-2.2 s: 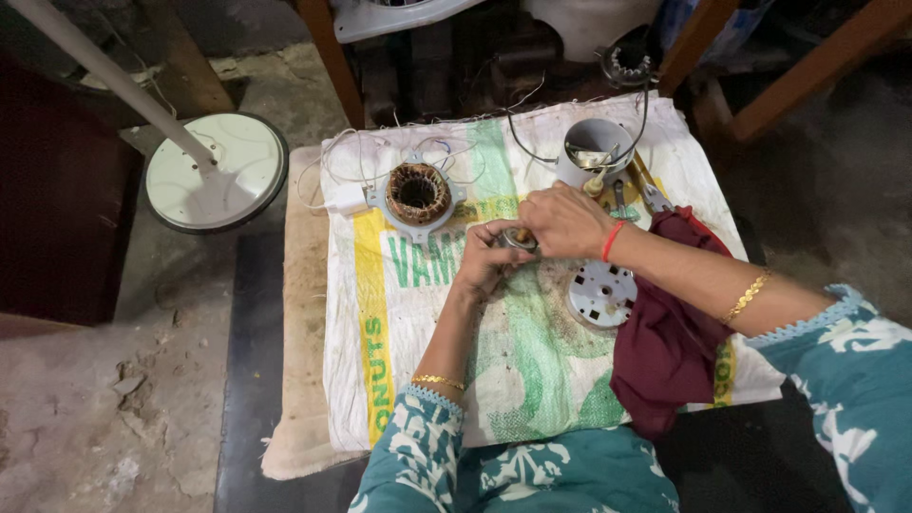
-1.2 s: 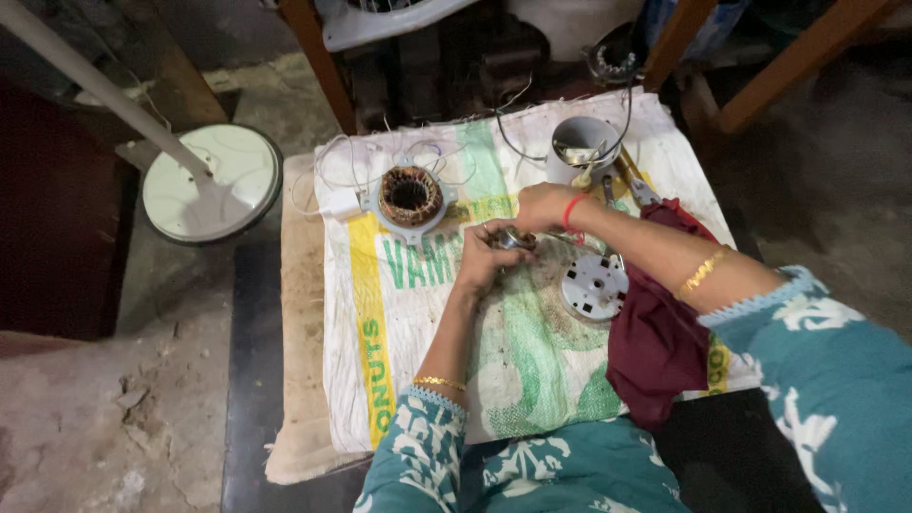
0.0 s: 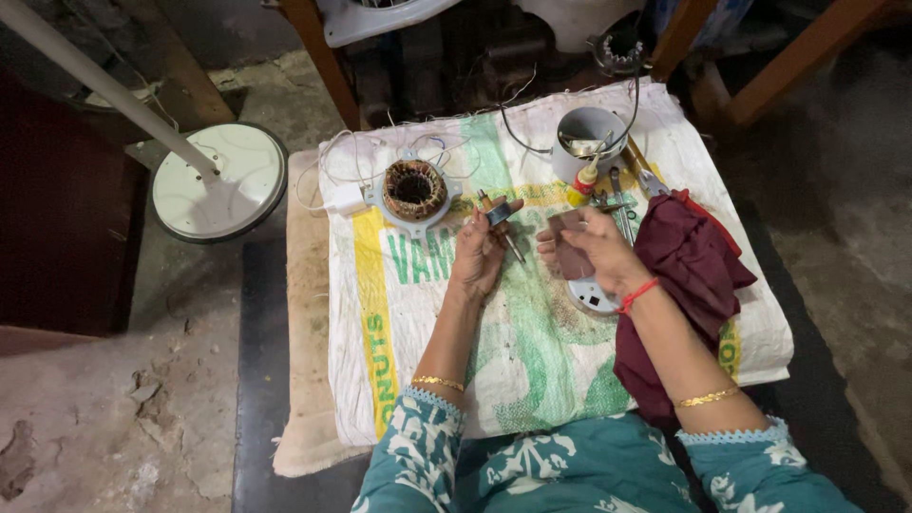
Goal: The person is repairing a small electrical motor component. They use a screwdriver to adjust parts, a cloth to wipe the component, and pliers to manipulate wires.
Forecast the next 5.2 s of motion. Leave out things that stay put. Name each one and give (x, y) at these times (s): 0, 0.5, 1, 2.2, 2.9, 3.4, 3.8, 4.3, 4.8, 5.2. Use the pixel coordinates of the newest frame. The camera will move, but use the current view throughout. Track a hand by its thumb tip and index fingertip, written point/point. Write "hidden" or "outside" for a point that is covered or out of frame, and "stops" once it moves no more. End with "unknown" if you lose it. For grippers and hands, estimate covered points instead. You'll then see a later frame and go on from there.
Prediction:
small metal motor rotor with shaft: (497, 215) (489, 214) (491, 218) (484, 230) (479, 221) (469, 222) (470, 221) (467, 219) (478, 222) (475, 221)
brown piece of sandpaper: (570, 245) (576, 218) hidden hidden hidden hidden hidden hidden hidden hidden
left hand: (481, 215)/(501, 199) (493, 223)/(489, 232) (498, 224)/(494, 201) (486, 215)/(485, 212) (504, 229)/(478, 203) (492, 230)/(467, 206) (492, 230)/(468, 205) (491, 228)/(465, 202) (481, 211)/(476, 202) (472, 207)/(475, 201)
right hand: (563, 233)/(556, 221) (567, 208)/(556, 196) (523, 237)/(518, 217) (516, 243)/(519, 242) (521, 232)/(535, 188) (462, 325)/(452, 278) (463, 327)/(451, 289) (543, 218)/(540, 195) (515, 228)/(519, 218) (519, 233)/(514, 215)

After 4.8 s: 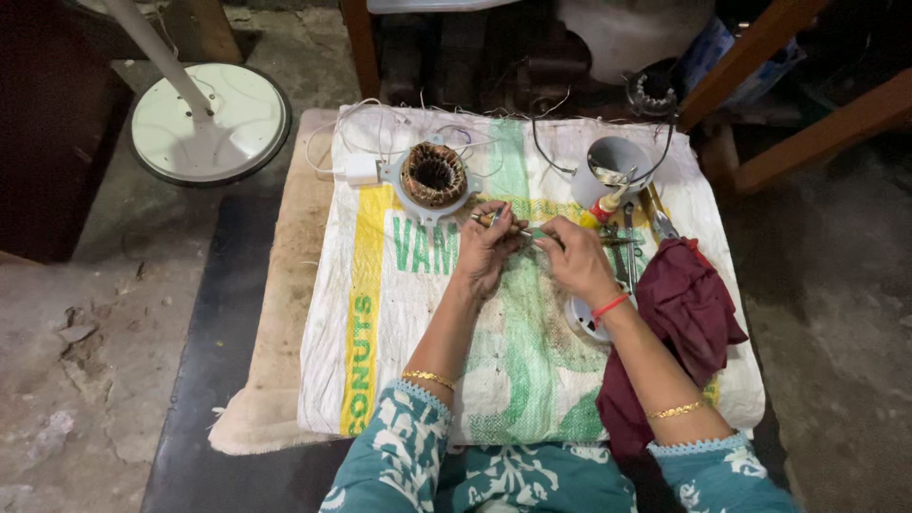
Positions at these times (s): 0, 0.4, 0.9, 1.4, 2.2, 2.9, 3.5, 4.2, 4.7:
right hand: (538, 240)/(544, 231) (543, 246)/(542, 227) (534, 244)/(529, 229) (522, 243)/(533, 255) (528, 250)/(535, 262) (526, 257)/(531, 274) (543, 265)/(544, 261) (552, 267)/(554, 263) (551, 272)/(551, 267)

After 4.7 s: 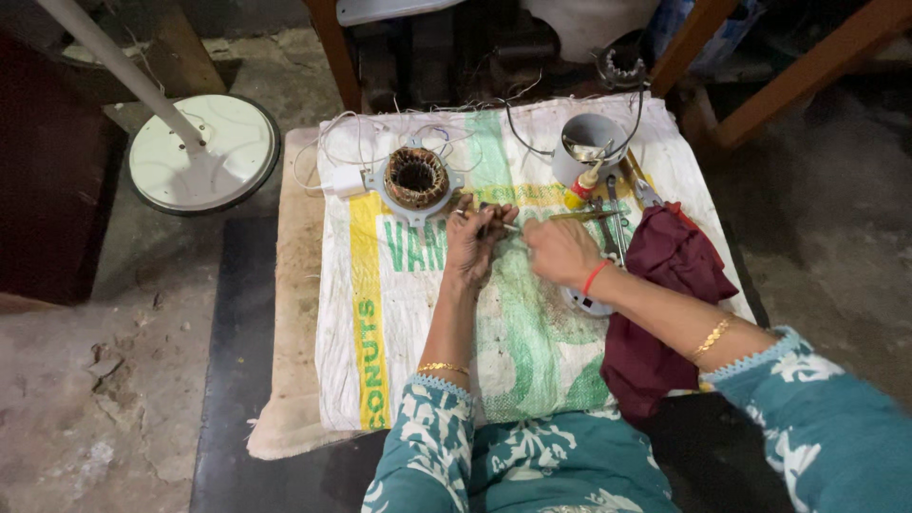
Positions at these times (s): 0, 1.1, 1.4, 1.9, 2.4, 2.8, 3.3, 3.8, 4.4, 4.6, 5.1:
left hand: (490, 211)/(473, 194) (483, 210)/(470, 194) (491, 213)/(478, 192) (482, 211)/(469, 199) (491, 216)/(475, 197) (488, 209)/(475, 194) (490, 204)/(480, 193) (488, 210)/(474, 195) (505, 206)/(493, 199) (491, 200)/(485, 188) (482, 199)/(492, 201)
right hand: (539, 249)/(539, 244) (524, 238)/(523, 231) (509, 235)/(520, 244) (517, 241)/(517, 229) (507, 242)/(516, 253) (521, 241)/(524, 236) (530, 241)/(532, 234) (518, 246)/(529, 254) (600, 173)/(629, 141) (648, 229)/(681, 219) (686, 202)/(686, 202)

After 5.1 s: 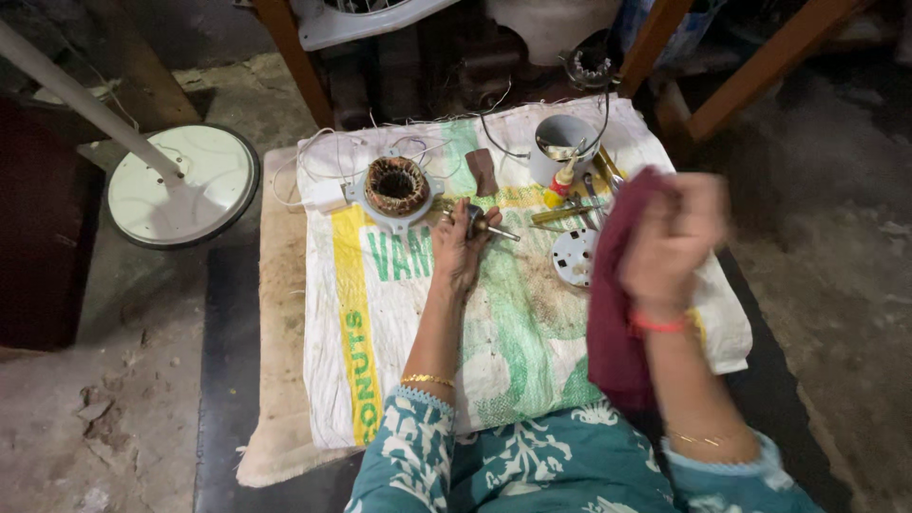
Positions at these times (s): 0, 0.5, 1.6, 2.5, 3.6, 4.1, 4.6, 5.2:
maroon cloth: (621, 292) (611, 291) (605, 284) (601, 279) (608, 291) (604, 288) (607, 285) (602, 281)
left hand: (460, 207)/(471, 208) (472, 211)/(481, 206) (451, 211)/(470, 203) (458, 210)/(474, 204) (462, 211)/(478, 200) (477, 214)/(480, 200) (456, 210)/(463, 208) (463, 210)/(470, 206)
right hand: (652, 195)/(653, 195) (491, 247)/(494, 248) (535, 187)/(537, 191) (477, 239)/(478, 234) (490, 239)/(494, 237) (514, 221)/(516, 230) (503, 202)/(502, 192) (490, 211)/(492, 205)

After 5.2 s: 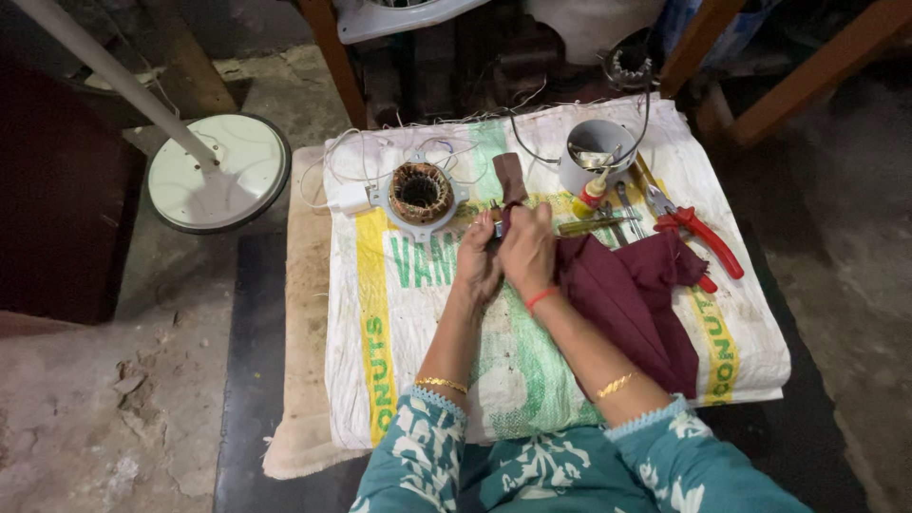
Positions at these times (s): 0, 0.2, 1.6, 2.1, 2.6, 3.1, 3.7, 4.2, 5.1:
right hand: (517, 218)/(519, 212) (496, 240)/(497, 215) (520, 218)/(518, 213) (518, 221)/(517, 224) (515, 231)/(515, 216) (521, 217)/(520, 213) (502, 236)/(498, 218) (511, 231)/(510, 217) (502, 235)/(499, 217)

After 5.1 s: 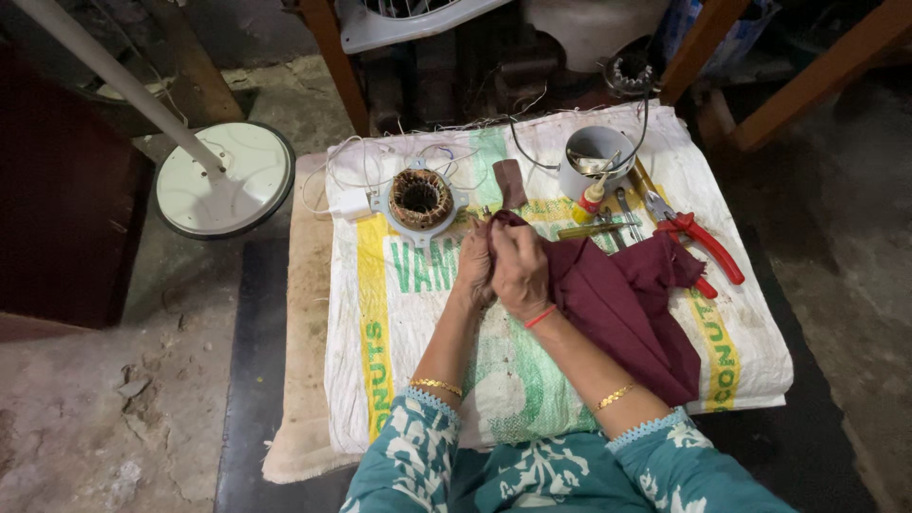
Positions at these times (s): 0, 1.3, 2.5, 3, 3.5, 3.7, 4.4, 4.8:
small metal motor rotor with shaft: (489, 232) (495, 239) (501, 247) (499, 247) (498, 248) (505, 253) stops
right hand: (499, 239)/(497, 221) (520, 231)/(515, 225) (527, 233)/(524, 225) (516, 253)/(498, 243) (511, 250)/(499, 239) (528, 244)/(508, 236) (532, 245)/(516, 232) (547, 242)/(531, 229)

